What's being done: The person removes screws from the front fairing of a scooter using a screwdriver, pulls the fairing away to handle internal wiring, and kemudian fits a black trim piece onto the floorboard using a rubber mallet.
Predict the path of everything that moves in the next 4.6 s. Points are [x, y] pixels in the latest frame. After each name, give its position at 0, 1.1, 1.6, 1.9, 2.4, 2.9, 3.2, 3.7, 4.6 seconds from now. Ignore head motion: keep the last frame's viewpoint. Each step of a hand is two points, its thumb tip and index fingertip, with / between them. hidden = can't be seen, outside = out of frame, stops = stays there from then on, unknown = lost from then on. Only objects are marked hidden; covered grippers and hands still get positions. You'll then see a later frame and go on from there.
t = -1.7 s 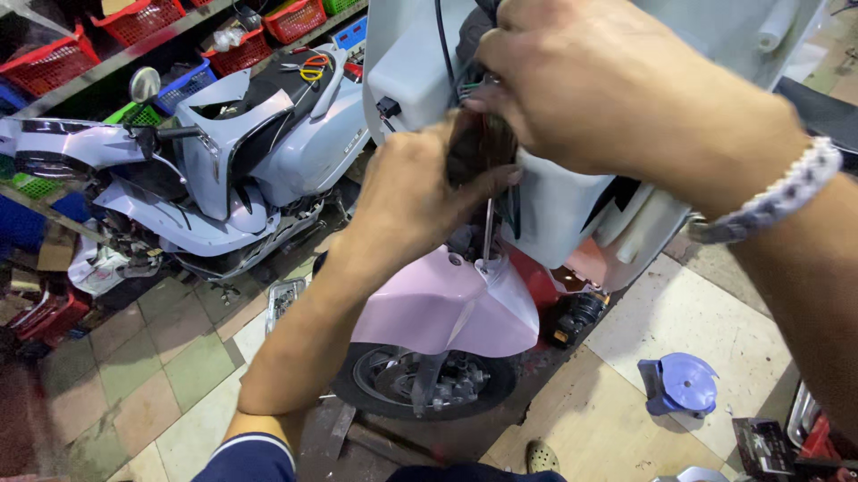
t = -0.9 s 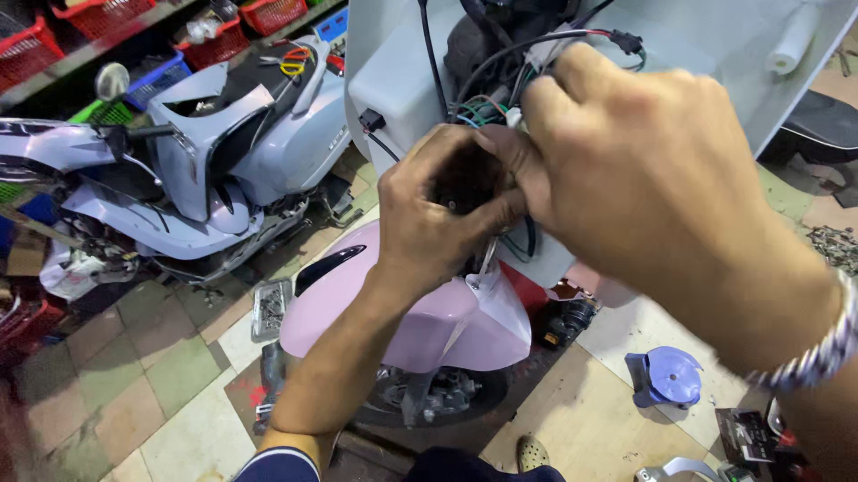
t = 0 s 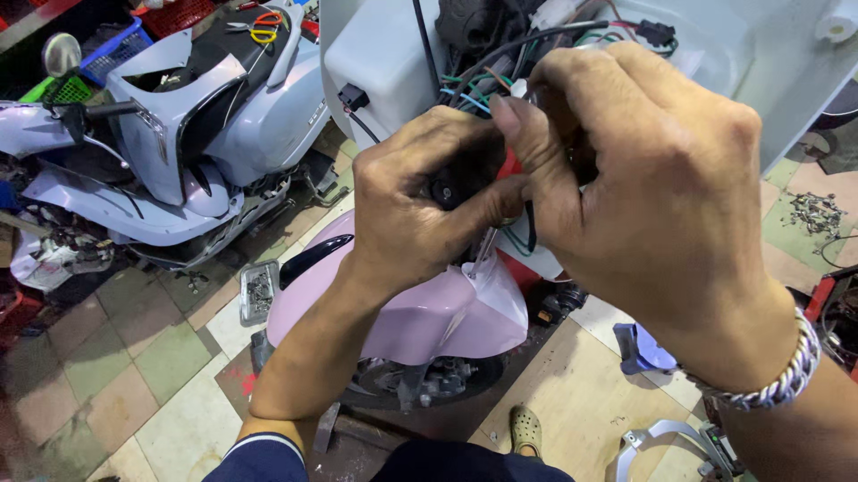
red-handled screwdriver: [508, 169] [499, 174] [490, 183] [497, 198] [510, 223] [511, 195] [533, 179] [524, 193] [529, 193]
left hand: [526, 197]/[493, 144] [522, 199]/[491, 146] [512, 210]/[491, 149] [517, 212]/[498, 151] [519, 237]/[501, 173] [533, 232]/[505, 178] [532, 234]/[510, 182] [530, 238]/[507, 183] [542, 233]/[530, 171]
right hand: [507, 110]/[544, 91] [487, 118]/[520, 88] [493, 132]/[504, 108] [499, 121]/[536, 110] [506, 165]/[522, 120] [504, 181]/[508, 118] [506, 168]/[534, 110] [524, 187]/[514, 136] [541, 168]/[564, 108]

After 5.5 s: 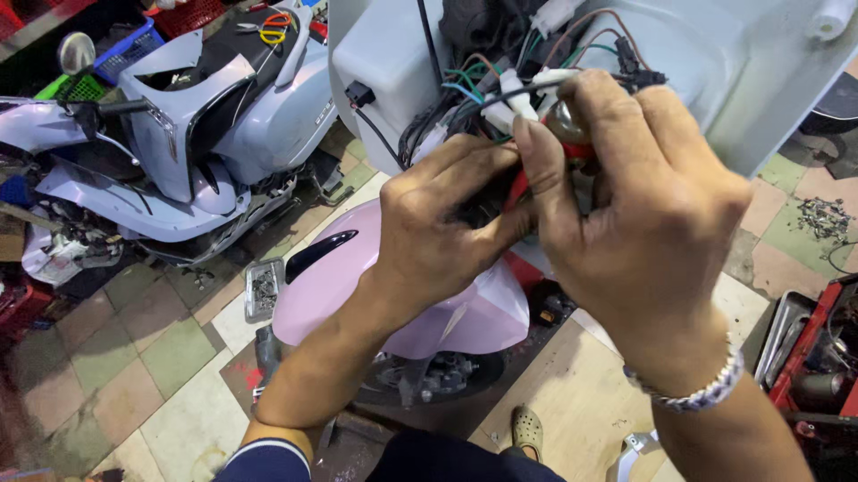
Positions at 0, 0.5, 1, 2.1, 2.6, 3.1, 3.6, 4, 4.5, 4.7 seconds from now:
red-handled screwdriver: [523, 181] [543, 128] [536, 151] [523, 192] [543, 180] [551, 151] [539, 169] [538, 176] [544, 193] hidden
left hand: [540, 203]/[515, 146] [542, 198]/[522, 146] [541, 197]/[520, 143] [543, 210]/[519, 158] [553, 219]/[528, 160] [556, 194]/[533, 145] [552, 197]/[528, 149] [551, 220]/[528, 163] [382, 288]/[367, 261] [304, 322]/[280, 309]
right hand: [537, 128]/[573, 81] [566, 128]/[583, 74] [556, 120]/[554, 89] [529, 112]/[566, 86] [558, 133]/[567, 101] [581, 120]/[567, 78] [548, 117]/[566, 71] [554, 144]/[558, 99] [532, 178]/[572, 137] [589, 279]/[618, 235]

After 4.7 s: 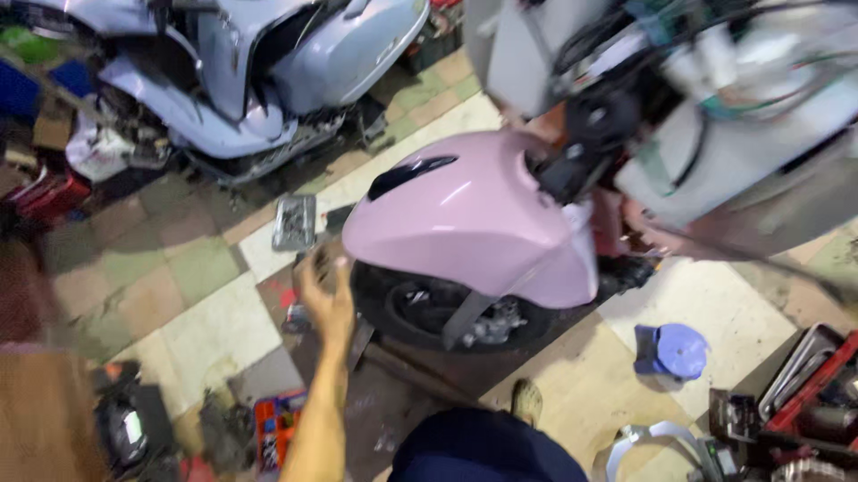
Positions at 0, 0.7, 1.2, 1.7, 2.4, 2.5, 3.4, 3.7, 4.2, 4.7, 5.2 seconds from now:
red-handled screwdriver: hidden hidden hidden [577, 421] [423, 445] [389, 446] [380, 392] [368, 381] outside stops
scooter front wheel with pink fender: [469, 221] [492, 259] [490, 311] [530, 320] stops
small metal clip: hidden hidden hidden hidden hidden hidden hidden hidden [338, 338] [528, 452] [650, 438]
left hand: [355, 259]/[332, 240] [427, 342]/[380, 291] [440, 397]/[373, 368] outside/[525, 466] [432, 432]/[432, 443] [407, 436]/[390, 442] [364, 258]/[363, 256] [355, 258]/[352, 251] [327, 347]/[332, 320] [514, 469]/[518, 443] [640, 444]/[631, 425]
right hand: [738, 261]/[780, 219] [521, 427]/[529, 409] outside [590, 448]/[579, 438] [469, 455]/[476, 425] [489, 438]/[495, 405] [373, 406]/[378, 389] [368, 394]/[371, 378] [337, 345]/[335, 343] [560, 447]/[535, 432] [664, 461]/[646, 439]

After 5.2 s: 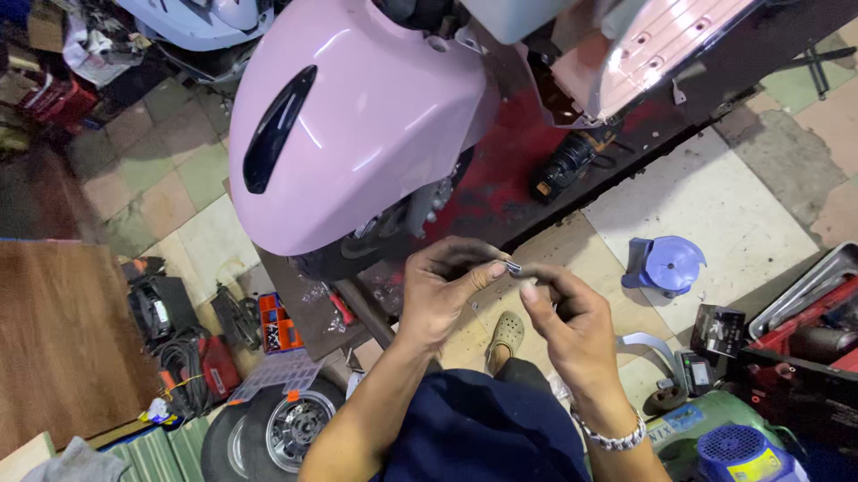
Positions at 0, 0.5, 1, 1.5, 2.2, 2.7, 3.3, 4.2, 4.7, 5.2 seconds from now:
small metal clip: [513, 268] [577, 191] hidden hidden hidden hidden hidden hidden hidden hidden
left hand: [497, 269]/[493, 254] [544, 257]/[540, 244] [553, 311]/[551, 303] [542, 316]/[539, 310] [595, 171]/[577, 166] [598, 141]/[587, 140] [590, 144]/[582, 146] [599, 149]/[584, 141] [572, 180]/[579, 162] [543, 161]/[531, 132]
right hand: [524, 290]/[517, 274] [578, 196]/[585, 185] [604, 146]/[609, 129] [621, 148]/[624, 130] [605, 149]/[608, 135] [600, 162]/[594, 148] [592, 171]/[586, 153] [617, 158]/[605, 149] [608, 160]/[590, 161] [565, 156]/[566, 149]

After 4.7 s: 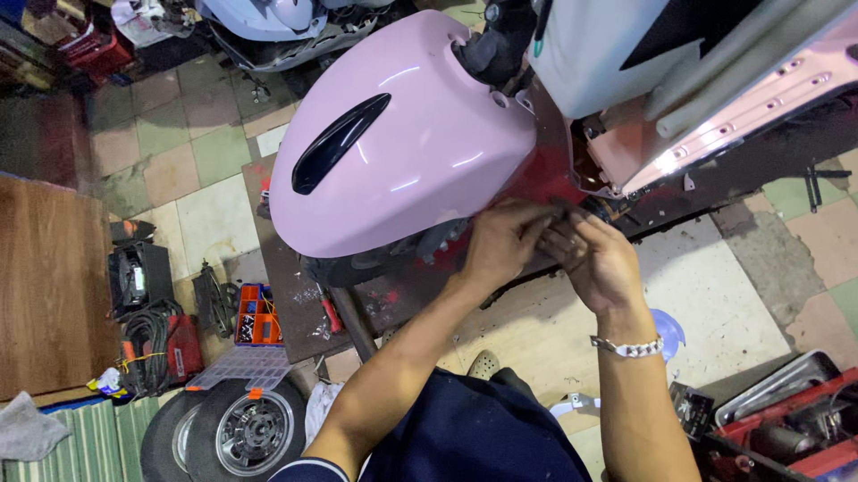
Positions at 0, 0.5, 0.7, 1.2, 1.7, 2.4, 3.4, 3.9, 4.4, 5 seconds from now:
scooter front wheel with pink fender: [399, 141] [399, 141] [373, 112] [389, 90] [412, 44] stops
left hand: [545, 223]/[555, 209] [519, 198]/[514, 170] [500, 199]/[502, 169] [447, 169]/[458, 162] [519, 126]/[523, 116] [552, 37]/[554, 19] [543, 40]/[539, 34] [544, 46]/[543, 32] [540, 51]/[537, 43] [475, 255]/[486, 226]
right hand: [580, 213]/[565, 209] [542, 199]/[545, 194] [549, 205]/[550, 200] [541, 217]/[542, 207] [541, 142]/[543, 128] [543, 105]/[571, 76] [550, 74]/[549, 64] [549, 72]/[558, 61] [540, 83]/[557, 66] [511, 192]/[541, 161]

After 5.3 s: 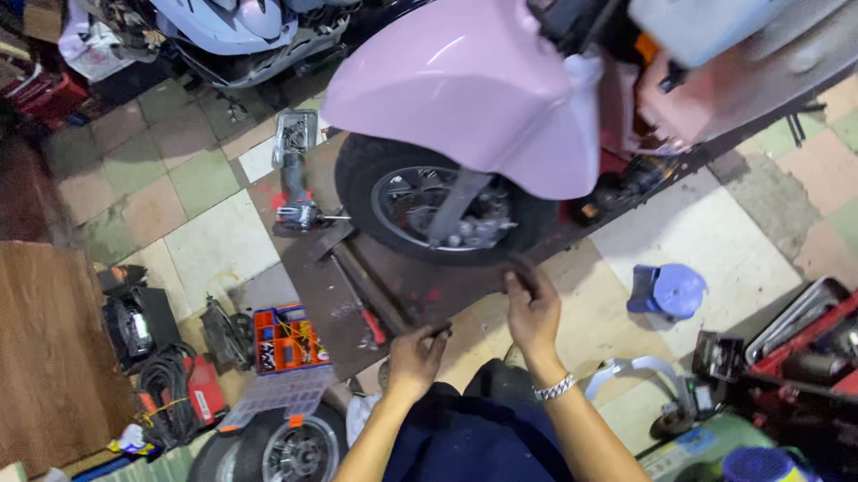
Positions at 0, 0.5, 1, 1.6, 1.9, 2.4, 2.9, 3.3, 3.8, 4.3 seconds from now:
left hand: [445, 335]/[446, 328] [280, 302]/[277, 293] [252, 257]/[258, 255] [244, 160]/[249, 164] [265, 122]/[269, 126] [245, 72]/[247, 78] [280, 46]/[285, 51] [384, 67]/[388, 70] [402, 108]/[410, 109] [392, 98]/[404, 99]
right hand: [510, 277]/[514, 260] [319, 304]/[323, 295] [287, 218]/[295, 214] [330, 105]/[335, 106] [374, 91]/[380, 89] [422, 83]/[429, 80] [398, 101]/[404, 101] [391, 87]/[395, 90] [372, 81]/[378, 93] [352, 108]/[363, 114]

